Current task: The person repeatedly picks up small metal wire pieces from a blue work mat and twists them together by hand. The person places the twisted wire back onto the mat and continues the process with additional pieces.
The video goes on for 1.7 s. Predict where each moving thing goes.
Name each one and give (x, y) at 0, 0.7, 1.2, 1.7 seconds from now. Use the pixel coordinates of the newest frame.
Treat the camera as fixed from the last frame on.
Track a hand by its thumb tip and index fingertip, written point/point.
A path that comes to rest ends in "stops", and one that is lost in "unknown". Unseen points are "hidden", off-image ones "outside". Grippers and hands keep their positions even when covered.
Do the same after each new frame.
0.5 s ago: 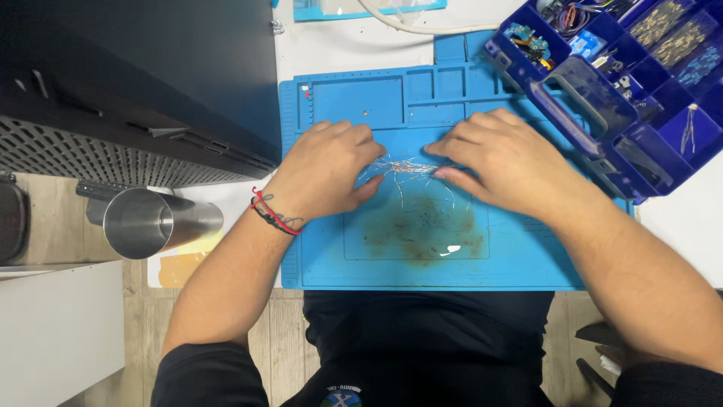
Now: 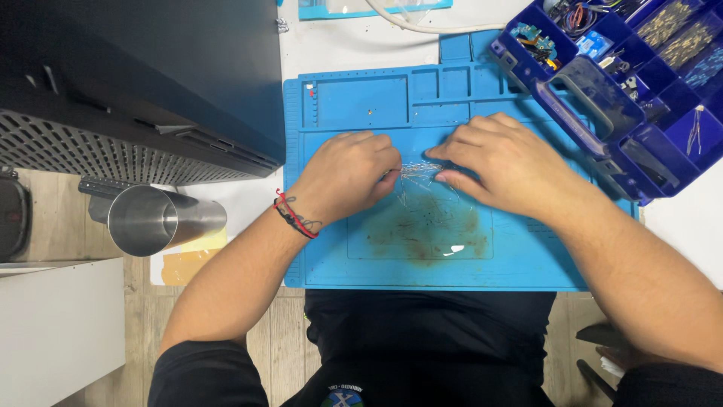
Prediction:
left hand: (390, 169)/(386, 174) (417, 168)/(421, 158) (418, 163)/(423, 152) (418, 162)/(423, 163)
right hand: (438, 181)/(429, 155) (436, 160)/(437, 158) stops

